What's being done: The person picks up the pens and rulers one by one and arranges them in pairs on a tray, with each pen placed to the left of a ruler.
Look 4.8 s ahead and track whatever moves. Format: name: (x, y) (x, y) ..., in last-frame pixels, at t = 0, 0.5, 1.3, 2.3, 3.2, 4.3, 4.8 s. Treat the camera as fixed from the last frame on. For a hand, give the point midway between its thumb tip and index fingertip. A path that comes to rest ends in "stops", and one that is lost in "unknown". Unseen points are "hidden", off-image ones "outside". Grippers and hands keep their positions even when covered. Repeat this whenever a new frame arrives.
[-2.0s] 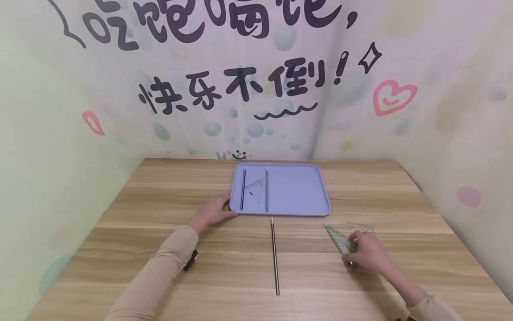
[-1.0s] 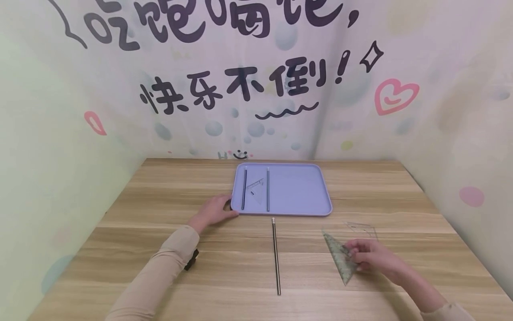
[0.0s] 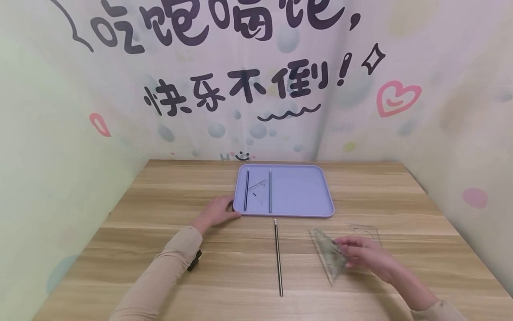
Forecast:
blue-green translucent triangle ruler: (330, 252) (327, 255) (312, 230) (295, 215) (291, 203) (286, 197) (284, 195)
right hand: (337, 246) (332, 246) (318, 227) (304, 211) (300, 202) (294, 195) (291, 193)

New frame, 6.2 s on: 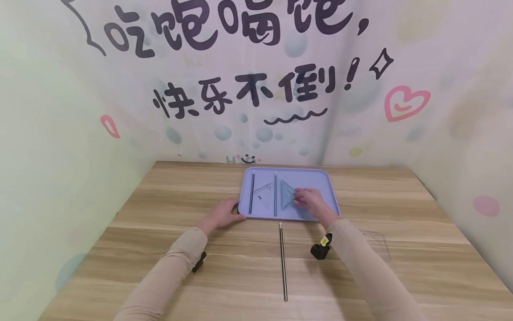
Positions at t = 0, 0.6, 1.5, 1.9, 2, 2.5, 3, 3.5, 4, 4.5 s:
right hand: (295, 192) (297, 194) (299, 194) (300, 194) (300, 194) (297, 192) (286, 195) (286, 198) (284, 206) (282, 213)

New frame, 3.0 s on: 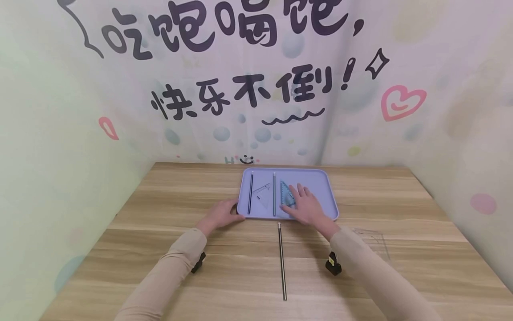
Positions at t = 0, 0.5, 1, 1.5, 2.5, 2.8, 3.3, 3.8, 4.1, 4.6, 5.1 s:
right hand: (285, 195) (285, 198) (282, 206) (280, 213) (278, 234) (280, 241) (280, 253) (279, 265) (279, 264) (283, 263) (285, 269)

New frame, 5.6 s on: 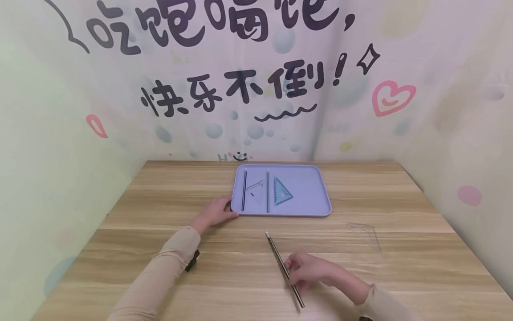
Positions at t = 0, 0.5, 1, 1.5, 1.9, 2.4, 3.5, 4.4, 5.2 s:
black pencil with white eraser: (285, 269) (285, 266) (287, 259) (288, 250) (290, 244) (290, 240) (293, 228) (298, 218) (302, 207)
right hand: (287, 278) (288, 275) (290, 268) (290, 258) (292, 252) (292, 248) (295, 236) (298, 225) (301, 215)

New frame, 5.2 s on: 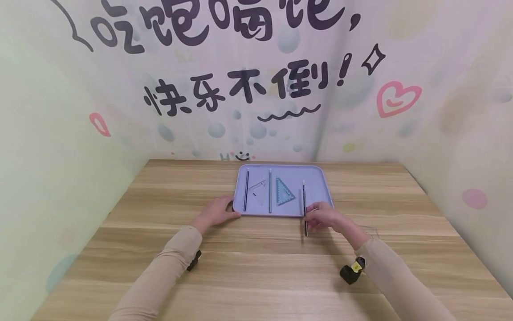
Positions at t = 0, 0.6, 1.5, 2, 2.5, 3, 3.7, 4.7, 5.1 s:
black pencil with white eraser: (305, 208) (305, 202) (302, 194) (301, 190) (299, 189) (299, 190) stops

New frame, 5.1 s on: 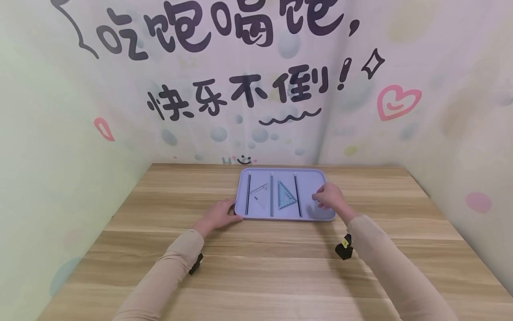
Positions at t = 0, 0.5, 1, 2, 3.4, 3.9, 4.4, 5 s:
right hand: (314, 197) (315, 199) (309, 198) (311, 210) (332, 222) (347, 226) (360, 230) (369, 237)

